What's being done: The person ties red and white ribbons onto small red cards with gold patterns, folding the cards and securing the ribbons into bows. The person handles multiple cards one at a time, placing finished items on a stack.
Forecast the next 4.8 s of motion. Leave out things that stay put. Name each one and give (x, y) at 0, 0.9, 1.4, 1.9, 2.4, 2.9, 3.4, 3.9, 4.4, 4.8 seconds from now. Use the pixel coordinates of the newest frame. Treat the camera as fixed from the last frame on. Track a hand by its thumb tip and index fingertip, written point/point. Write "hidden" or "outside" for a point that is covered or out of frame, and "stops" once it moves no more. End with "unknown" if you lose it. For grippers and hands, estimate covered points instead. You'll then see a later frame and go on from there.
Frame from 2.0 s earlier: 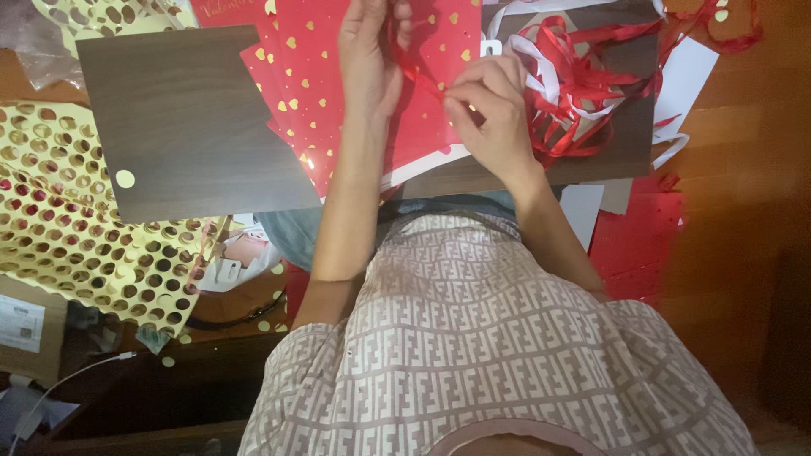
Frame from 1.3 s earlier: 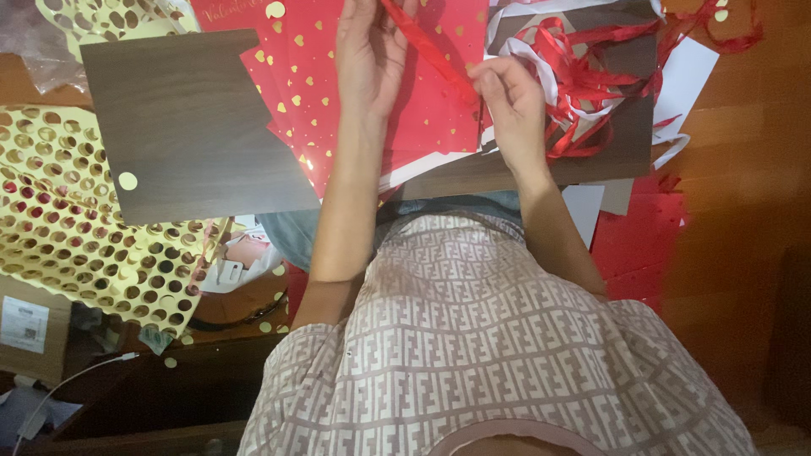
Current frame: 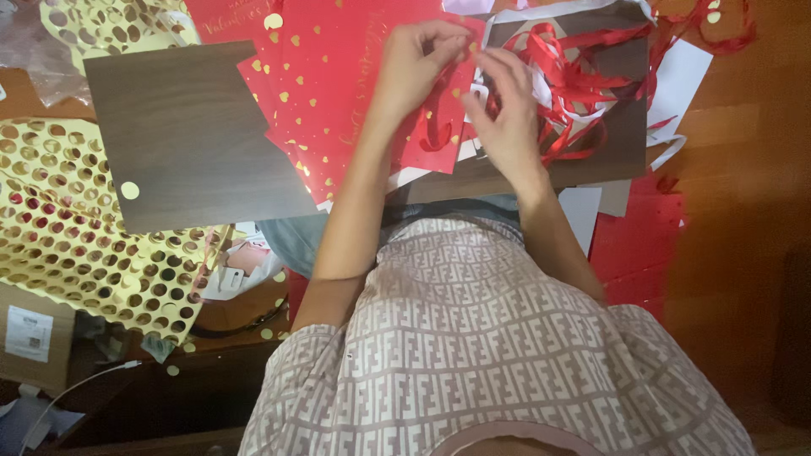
red Valentine gift bag with gold hearts: (367, 73) (356, 78) (355, 78) (351, 81) (351, 82) (349, 89) (350, 100) (356, 97) (356, 90) (358, 85)
red satin ribbon: (431, 111) (426, 122) (423, 125) (421, 112) (419, 113) (417, 122) (404, 134) (428, 94) (476, 52) (476, 80)
left hand: (456, 44)/(464, 39) (427, 63)/(425, 60) (427, 69)/(425, 65) (419, 60)/(418, 57) (417, 62)/(416, 58) (423, 67)/(410, 58) (422, 70)/(417, 63) (422, 64)/(422, 58) (466, 127)/(443, 48) (440, 112)/(441, 44)
right hand: (465, 97)/(477, 54) (460, 89)/(459, 66) (472, 69)/(465, 50) (459, 71)/(451, 45) (461, 70)/(450, 48) (453, 84)/(437, 61) (437, 87)/(443, 68) (506, 39)/(500, 36) (552, 35)/(545, 25) (532, 48)/(525, 46)

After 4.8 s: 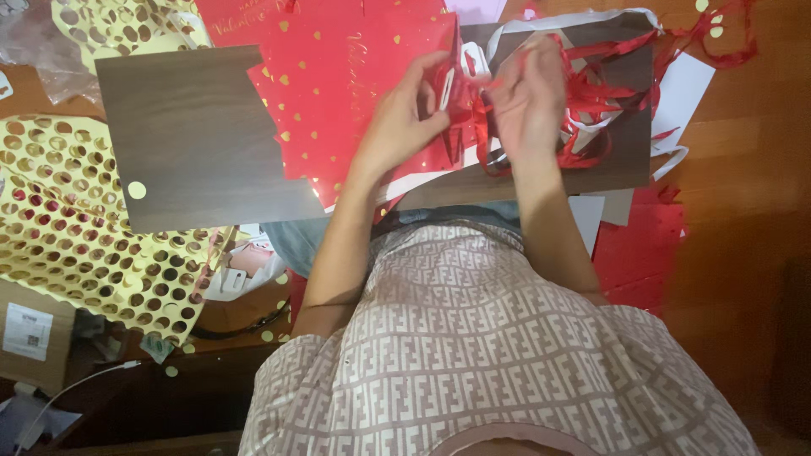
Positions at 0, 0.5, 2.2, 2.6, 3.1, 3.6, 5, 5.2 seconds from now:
red Valentine gift bag with gold hearts: (362, 89) (346, 79) hidden hidden hidden hidden hidden hidden
red satin ribbon: hidden hidden hidden (490, 102) (489, 103) (488, 104) (442, 106) (443, 101)
left hand: (443, 117)/(445, 51) (435, 104)/(427, 33) (420, 64)/(416, 36) (427, 66)/(427, 43) (436, 75)/(438, 55) (429, 73)/(432, 63) (427, 90)/(425, 75) (427, 87)/(430, 75)
right hand: (534, 57)/(527, 55) (443, 137)/(444, 131) outside/(463, 1) (500, 41)/(499, 42) (448, 128)/(457, 119) (491, 40)/(494, 38) (450, 94)/(449, 90) (450, 95)/(452, 90)

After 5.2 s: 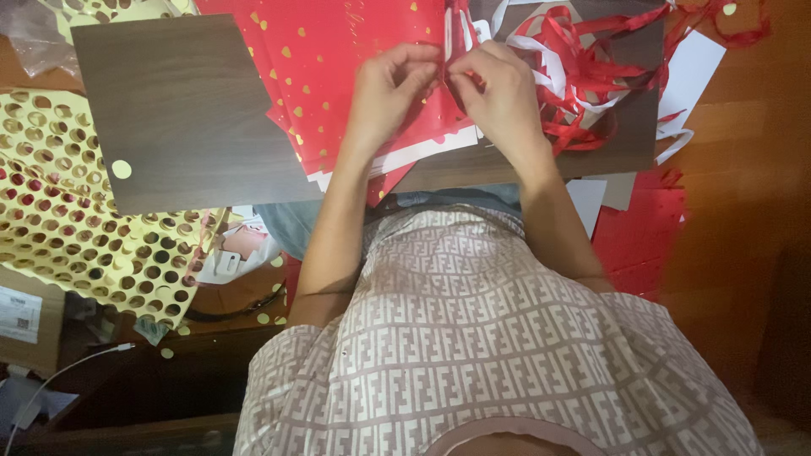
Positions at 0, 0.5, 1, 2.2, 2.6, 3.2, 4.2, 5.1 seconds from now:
red satin ribbon: (449, 84) (453, 81) hidden (405, 42) (425, 69) (412, 96) (409, 96) (424, 67)
left hand: (432, 68)/(436, 54) (443, 80)/(437, 65) (435, 70)/(433, 73) unknown
right hand: (456, 77)/(459, 72) (459, 77)/(462, 73) (450, 76)/(448, 38) (452, 79)/(452, 61) (462, 80)/(458, 90) (469, 43)/outside (449, 24)/outside outside

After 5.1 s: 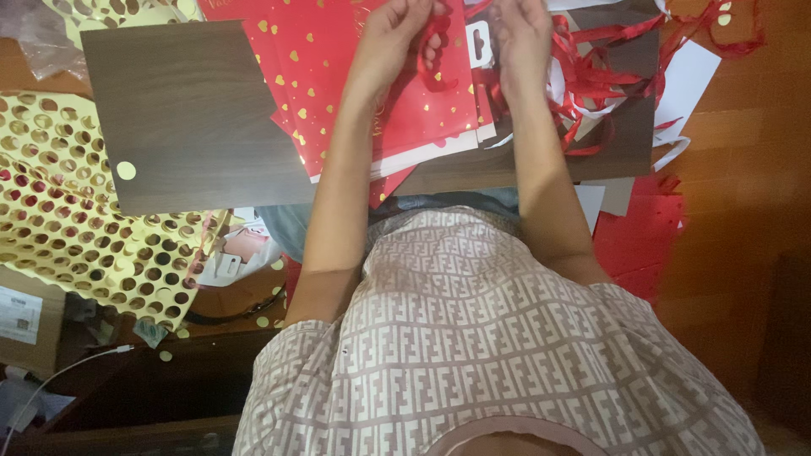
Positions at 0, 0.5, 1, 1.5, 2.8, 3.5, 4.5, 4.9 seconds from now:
red Valentine gift bag with gold hearts: (373, 63) (373, 59) (372, 57) (369, 58) (361, 53) (365, 46) hidden hidden
red satin ribbon: (427, 70) (444, 52) (488, 7) (496, 17) hidden hidden hidden hidden
left hand: outside/(444, 16) (438, 16)/(444, 17) (460, 40)/(441, 9) (457, 61)/(437, 0) (450, 67)/outside (451, 44)/outside (498, 105)/(474, 35) (489, 97)/(436, 26)
right hand: outside outside outside outside (457, 120)/(445, 108) (438, 116)/(453, 32) unknown

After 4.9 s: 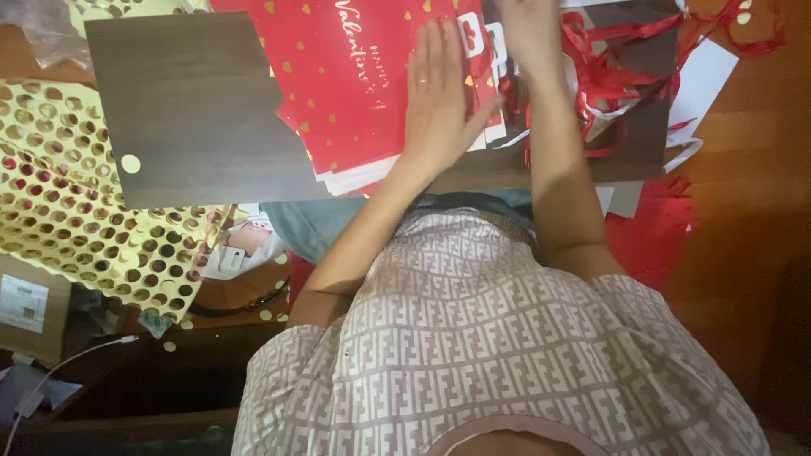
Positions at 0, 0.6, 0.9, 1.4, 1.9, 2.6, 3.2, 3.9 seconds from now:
red satin ribbon: hidden hidden hidden hidden hidden (441, 88) (459, 93) (458, 84)
left hand: (496, 99)/(445, 28) (479, 93)/(433, 14) (472, 84)/(445, 13) (467, 80)/(453, 27) (456, 75)/(429, 15) (460, 77)/(410, 5) (425, 81)/(419, 24) (439, 79)/(445, 48)
right hand: outside (491, 45)/(476, 28) (482, 56)/(485, 17) (543, 44)/(548, 45) (525, 49)/(526, 16) (424, 90)/(420, 80) (458, 75)/(462, 71) (464, 86)/(468, 79)

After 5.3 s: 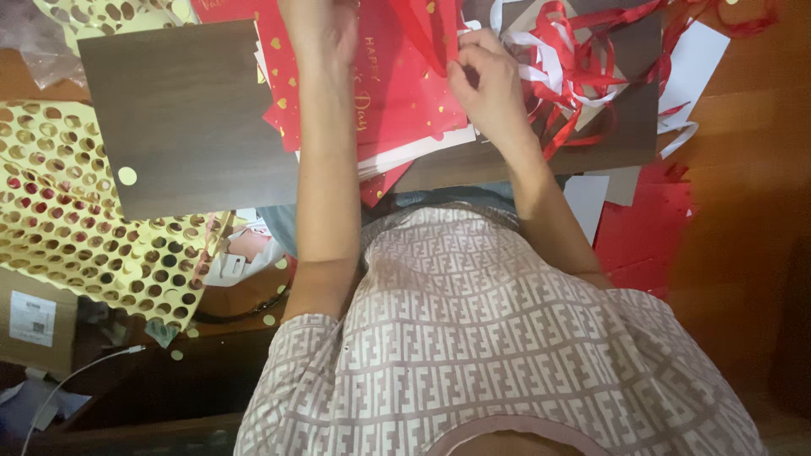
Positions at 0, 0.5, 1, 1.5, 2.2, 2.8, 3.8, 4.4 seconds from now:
red satin ribbon: (412, 28) (411, 26) (410, 24) (446, 78) (411, 102) (419, 101) (405, 67) (447, 57)
right hand: (452, 66)/(461, 68) (462, 49)/(463, 24) (452, 63)/(454, 62) (432, 90)/(434, 59) (454, 51)/(475, 0) (460, 43)/(460, 9) (477, 16)/(478, 13) outside

